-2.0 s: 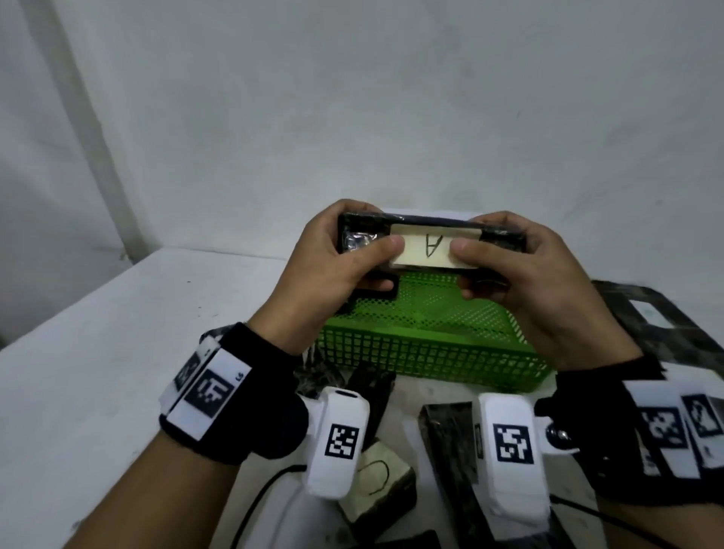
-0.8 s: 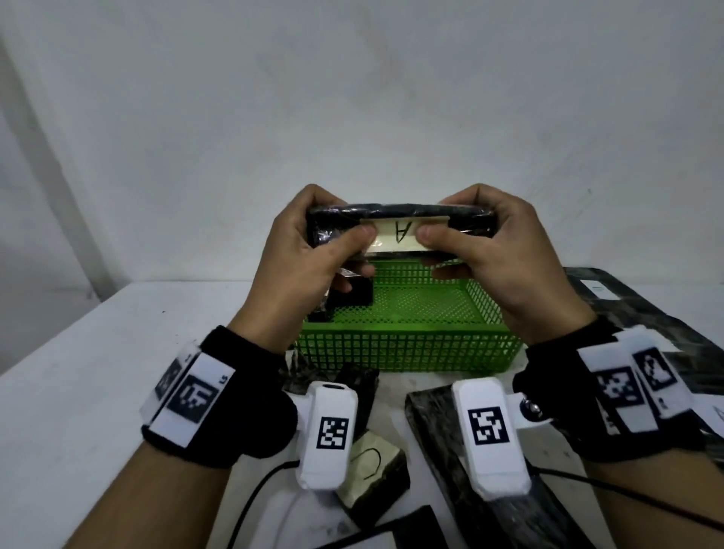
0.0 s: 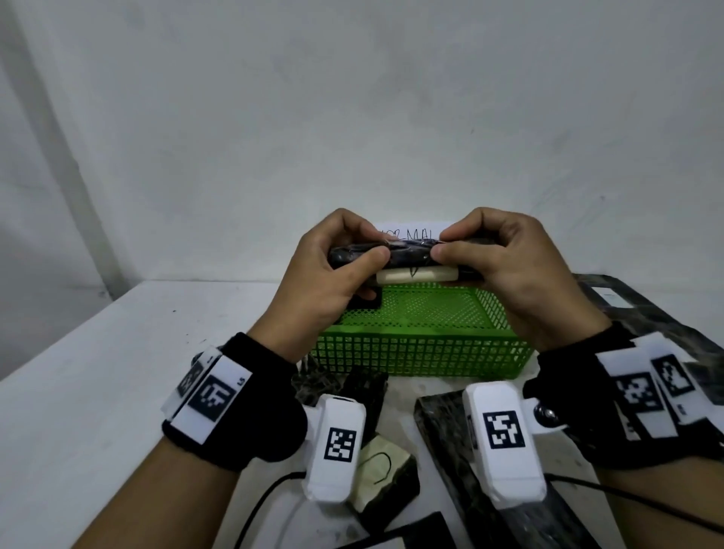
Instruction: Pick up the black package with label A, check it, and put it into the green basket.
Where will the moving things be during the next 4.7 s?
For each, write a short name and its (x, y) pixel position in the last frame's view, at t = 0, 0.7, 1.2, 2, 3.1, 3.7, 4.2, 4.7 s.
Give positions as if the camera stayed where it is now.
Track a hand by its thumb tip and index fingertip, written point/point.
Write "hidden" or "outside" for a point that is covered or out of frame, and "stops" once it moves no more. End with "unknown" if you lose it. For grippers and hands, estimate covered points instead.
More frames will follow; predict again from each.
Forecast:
long flat black package with yellow label A: (412, 260) (414, 265) (408, 256) (416, 255) (431, 261) (410, 290) (393, 280) (417, 264)
left hand: (384, 250)/(378, 243) (385, 266)/(365, 242) (374, 246)/(373, 250) (389, 265)/(377, 238) (385, 252)/(401, 253) (408, 264)/(410, 279) (391, 243)/(405, 254) (426, 305)/(400, 255)
right hand: (425, 252)/(441, 243) (427, 265)/(433, 240) (436, 244)/(431, 229) (423, 279)/(448, 225) (439, 253)/(457, 213) (415, 265)/(417, 224) (399, 306)/(379, 245) (409, 259)/(411, 230)

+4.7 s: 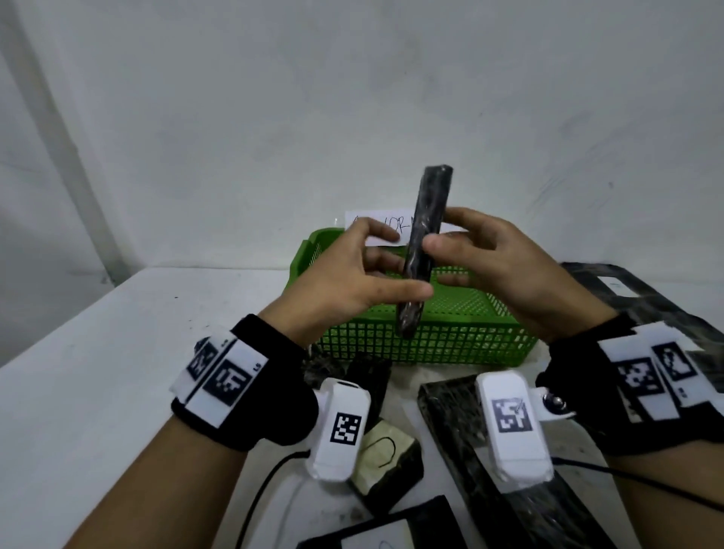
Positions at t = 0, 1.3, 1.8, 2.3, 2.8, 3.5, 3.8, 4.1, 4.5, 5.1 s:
long flat black package with yellow label A: (424, 249) (401, 229) (406, 232) (431, 249) (398, 233) (407, 234) (418, 223) (429, 227) (473, 218) (390, 244)
left hand: (433, 290)/(407, 240) (373, 242)/(380, 212) (409, 264)/(396, 240) (423, 288)/(409, 253) (377, 271)/(385, 225) (379, 228)/(401, 230) (374, 232)/(385, 224) (408, 255)/(394, 235) (358, 221)/(358, 215) (337, 242)/(346, 243)
right hand: (417, 243)/(418, 215) (419, 220)/(407, 201) (439, 199)/(448, 166) (414, 236)/(443, 199) (423, 207)/(413, 205) (449, 203)/(456, 178) (451, 213)/(468, 181) (453, 209)/(494, 194) (488, 194)/(512, 189) (397, 236)/(412, 204)

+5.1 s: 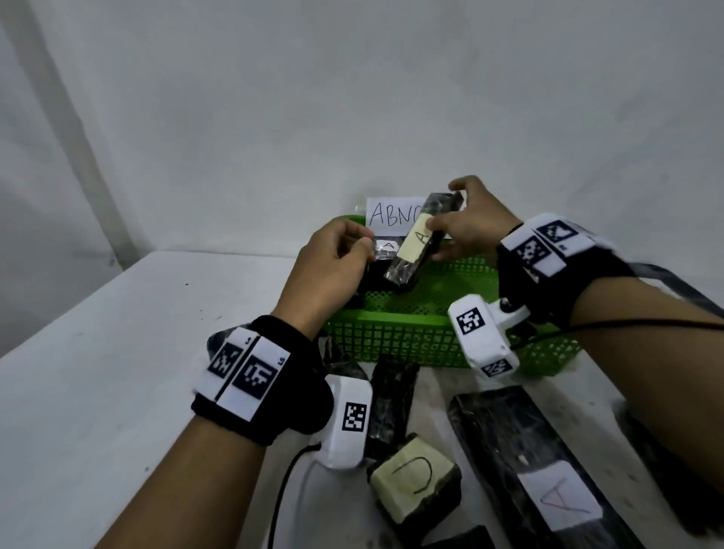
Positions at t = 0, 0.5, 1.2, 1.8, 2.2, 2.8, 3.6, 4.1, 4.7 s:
long flat black package with yellow label A: (421, 238) (438, 251) (457, 266) (425, 260) (444, 270) (444, 270) (444, 270) (444, 270) hidden
chunky black package with white label A: (343, 362) (343, 362) (343, 362) (343, 362) (343, 362) (343, 362) (305, 380) (273, 347) (451, 251)
left hand: (365, 235)/(376, 236) (430, 185)/(424, 204) (390, 244)/(394, 244) (402, 256)/(400, 243) (412, 212)/(403, 207) (388, 324)/(379, 304) (329, 407)/(299, 424) (193, 331)/(249, 389) (423, 250)/(412, 235)

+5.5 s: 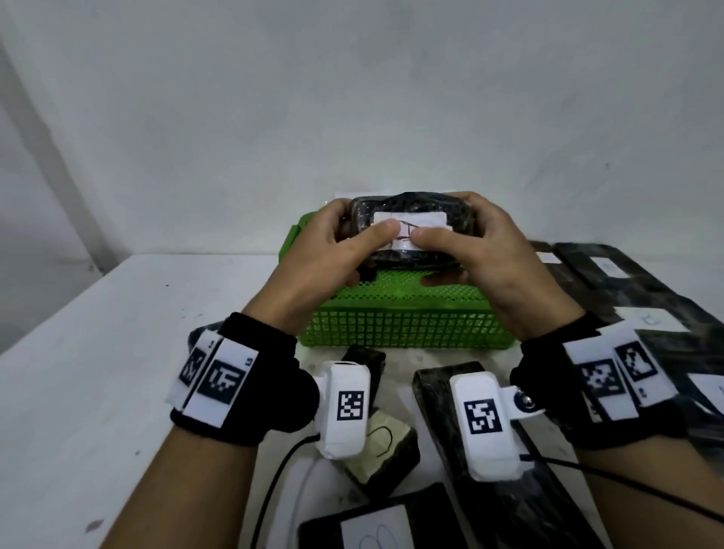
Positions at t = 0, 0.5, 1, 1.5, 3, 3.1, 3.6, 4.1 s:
chunky black package with white label A: (412, 231) (420, 232) (418, 234) (421, 239) (425, 240) (430, 245) (428, 226) (428, 244)
left hand: (400, 216)/(390, 210) (400, 236)/(390, 221) (396, 210)/(393, 215) (403, 238)/(394, 211) (409, 236)/(409, 220) (412, 243)/(409, 221) (412, 232)/(404, 210) (414, 251)/(404, 216)
right hand: (411, 229)/(421, 205) (425, 240)/(430, 210) (429, 235)/(435, 195) (423, 243)/(439, 207) (443, 248)/(433, 207) (433, 252)/(444, 203) (440, 243)/(442, 188) (435, 241)/(454, 207)

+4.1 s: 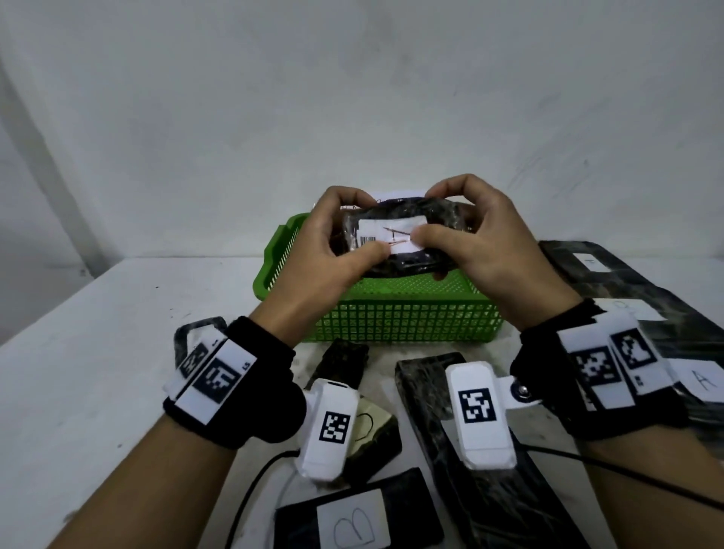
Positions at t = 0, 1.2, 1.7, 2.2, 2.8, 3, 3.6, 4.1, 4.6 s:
chunky black package with white label A: (404, 237) (410, 218) (418, 236) (411, 222) (419, 228) (409, 231) (407, 262) (427, 242) (403, 227)
left hand: (386, 240)/(377, 208) (386, 221)/(390, 221) (402, 269)/(401, 227) (397, 262)/(392, 199) (376, 231)/(401, 211) (384, 206)/(391, 229) (411, 280)/(393, 220) (417, 271)/(414, 224) (401, 259)/(392, 207)
right hand: (407, 231)/(425, 198) (402, 259)/(426, 160) (410, 246)/(414, 214) (437, 191)/(399, 209) (414, 231)/(418, 201) (400, 263)/(415, 174) (412, 220)/(413, 186) (416, 239)/(427, 205) (423, 200)/(395, 217)

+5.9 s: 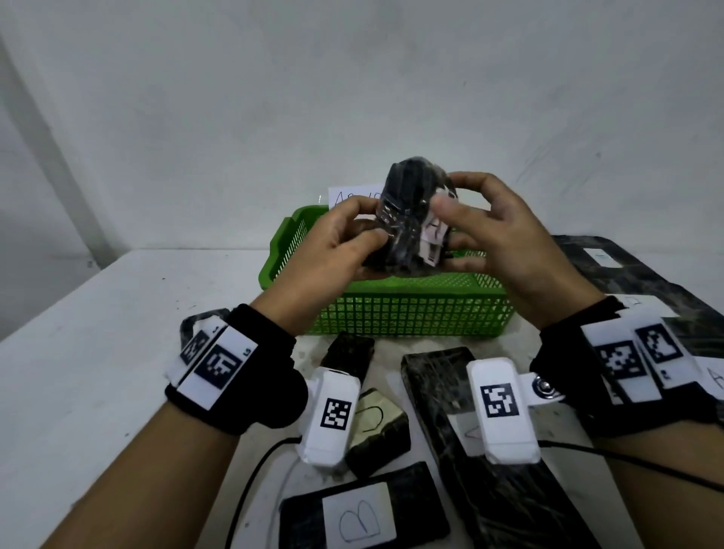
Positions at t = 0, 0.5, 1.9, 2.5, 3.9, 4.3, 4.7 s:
chunky black package with white label A: (413, 216) (411, 213) (306, 266) (347, 259) (395, 249) stops
left hand: (381, 232)/(396, 213) (377, 232)/(388, 220) (282, 260)/(297, 228) (301, 249)/(302, 229) (369, 217)/(366, 224) (323, 159)/(329, 175) (200, 311)/(178, 290)
right hand: (427, 205)/(438, 181) (417, 236)/(438, 160) (316, 275)/(294, 252) (357, 247)/(364, 240) (409, 261)/(407, 239) (363, 186)/(371, 186) (223, 338)/(254, 345)

